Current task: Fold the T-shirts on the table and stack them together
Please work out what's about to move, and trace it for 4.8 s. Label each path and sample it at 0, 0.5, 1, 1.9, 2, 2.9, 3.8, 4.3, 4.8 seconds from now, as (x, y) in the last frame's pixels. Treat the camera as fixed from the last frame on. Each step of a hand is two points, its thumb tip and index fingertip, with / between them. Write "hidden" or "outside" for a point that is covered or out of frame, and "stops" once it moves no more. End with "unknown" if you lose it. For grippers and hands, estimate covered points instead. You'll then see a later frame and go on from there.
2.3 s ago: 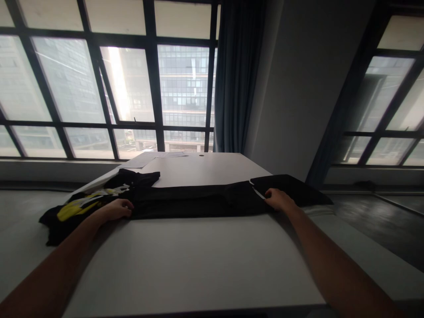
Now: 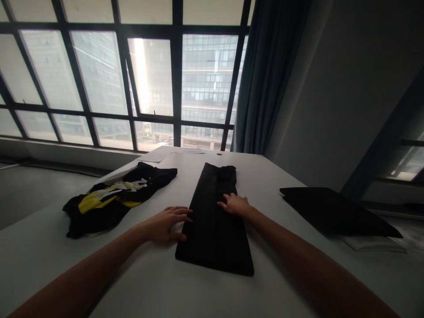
plain black garment: (214, 216) (230, 214) (232, 215) (236, 217) (236, 218) (242, 220) (238, 231) (237, 236) (228, 214)
left hand: (185, 240)/(193, 224) (214, 241)/(214, 226) (218, 243)/(218, 221) (218, 241)/(219, 222) (217, 241)/(219, 223) (237, 245)/(232, 249) (205, 239)/(214, 234) (206, 236)/(209, 239) (208, 217)/(202, 213)
right hand: (219, 198)/(225, 195) (237, 215)/(235, 205) (239, 228)/(237, 213) (254, 226)/(254, 228) (258, 224)/(257, 226) (257, 232)/(247, 229) (279, 237)/(256, 225) (275, 246)/(266, 246) (252, 218)/(251, 214)

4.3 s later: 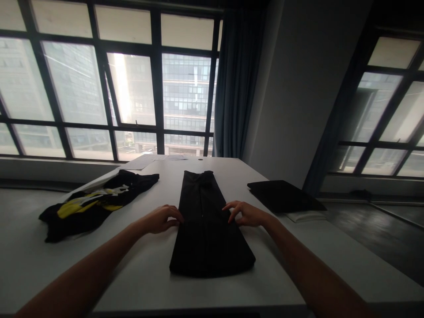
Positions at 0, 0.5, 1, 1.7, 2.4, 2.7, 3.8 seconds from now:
plain black garment: (207, 221) (201, 206) (202, 209) stops
left hand: (181, 224)/(184, 226) (183, 210)/(180, 209) (178, 204)/(176, 207) (180, 203)/(183, 198) (184, 191)/(185, 196) (183, 196)/(179, 196) (183, 219)/(185, 207)
right hand: (235, 225)/(229, 225) (221, 208)/(221, 205) (218, 205)/(217, 205) (219, 201)/(219, 195) (222, 204)/(216, 193) (220, 206)/(217, 200) (222, 208)/(219, 202)

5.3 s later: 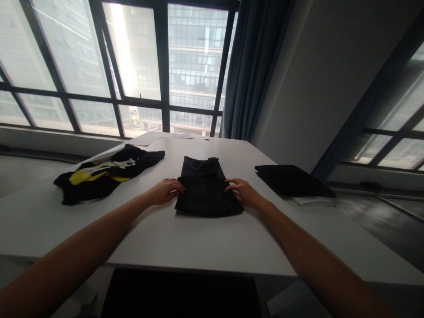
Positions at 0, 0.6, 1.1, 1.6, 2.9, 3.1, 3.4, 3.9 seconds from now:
plain black garment: (205, 189) (208, 189) (208, 191) (205, 189) (211, 207) (211, 206) (213, 205) (221, 196)
left hand: (179, 192)/(184, 195) (183, 176)/(182, 173) (191, 187)/(194, 176) (202, 204)/(205, 190) (193, 198)/(199, 187) (199, 208)/(204, 193) (199, 205)/(203, 191) (198, 205)/(198, 189)
right hand: (232, 193)/(224, 193) (229, 176)/(229, 176) (223, 184)/(222, 176) (207, 197)/(205, 187) (222, 191)/(224, 184) (224, 192)/(230, 184) (224, 194)/(230, 196) (242, 190)/(242, 186)

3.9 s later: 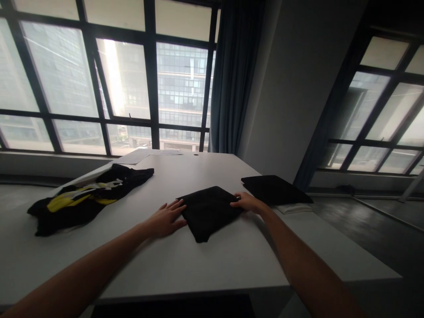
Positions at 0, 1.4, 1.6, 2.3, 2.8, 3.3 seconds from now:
plain black garment: (209, 211) (267, 187) (266, 187) (269, 187) stops
black T-shirt with yellow and white print: (87, 196) (87, 196) (87, 196) (125, 200) (158, 203) (167, 203)
right hand: (230, 203)/(230, 198) (266, 177)/(269, 176) (256, 187)/(259, 184) (215, 200)/(215, 198) (213, 204)/(204, 192) (209, 200)/(205, 201)

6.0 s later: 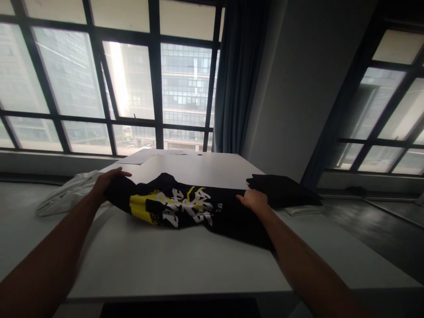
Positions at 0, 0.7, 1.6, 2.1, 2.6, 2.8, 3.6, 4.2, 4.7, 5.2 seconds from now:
black T-shirt with yellow and white print: (189, 208) (187, 223) (192, 201) (196, 187) (193, 185) (192, 186) (191, 187) (192, 187) (192, 186) (194, 189)
left hand: (129, 174)/(130, 175) (157, 204)/(154, 203) (173, 176)/(166, 170) (182, 172)/(180, 174) (144, 204)/(141, 198) (145, 208)/(143, 198) (143, 197)/(149, 181) (147, 204)/(159, 195) (147, 189)/(152, 190) (158, 190)/(156, 197)
right hand: (237, 195)/(246, 197) (231, 206)/(230, 198) (216, 179)/(223, 175) (214, 177)/(216, 176) (225, 200)/(225, 198) (226, 200)/(225, 198) (227, 196)/(227, 199) (233, 202)/(230, 200) (239, 193)/(238, 196) (240, 208)/(235, 202)

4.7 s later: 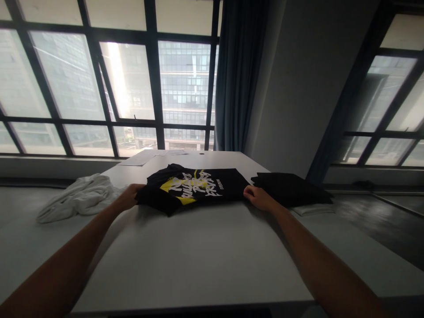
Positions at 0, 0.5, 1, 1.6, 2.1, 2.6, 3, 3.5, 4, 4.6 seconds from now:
black T-shirt with yellow and white print: (195, 187) (198, 190) (197, 191) (195, 193) (194, 190) (191, 199) (198, 196) (206, 206) (203, 213) (186, 209)
left hand: (149, 193)/(154, 194) (160, 194)/(159, 200) (159, 218)/(166, 205) (152, 217)/(155, 210) (146, 202)/(151, 200) (133, 125)/(132, 128) (173, 188)/(167, 184) (152, 189)/(157, 180) (201, 230)/(200, 206) (159, 191)/(161, 187)
right hand: (244, 194)/(243, 197) (246, 209)/(241, 203) (247, 205)/(246, 204) (247, 201)/(245, 201) (255, 198)/(252, 198) (256, 136)/(256, 137) (229, 191)/(226, 183) (228, 216)/(230, 212) (218, 198)/(213, 194) (220, 199)/(219, 195)

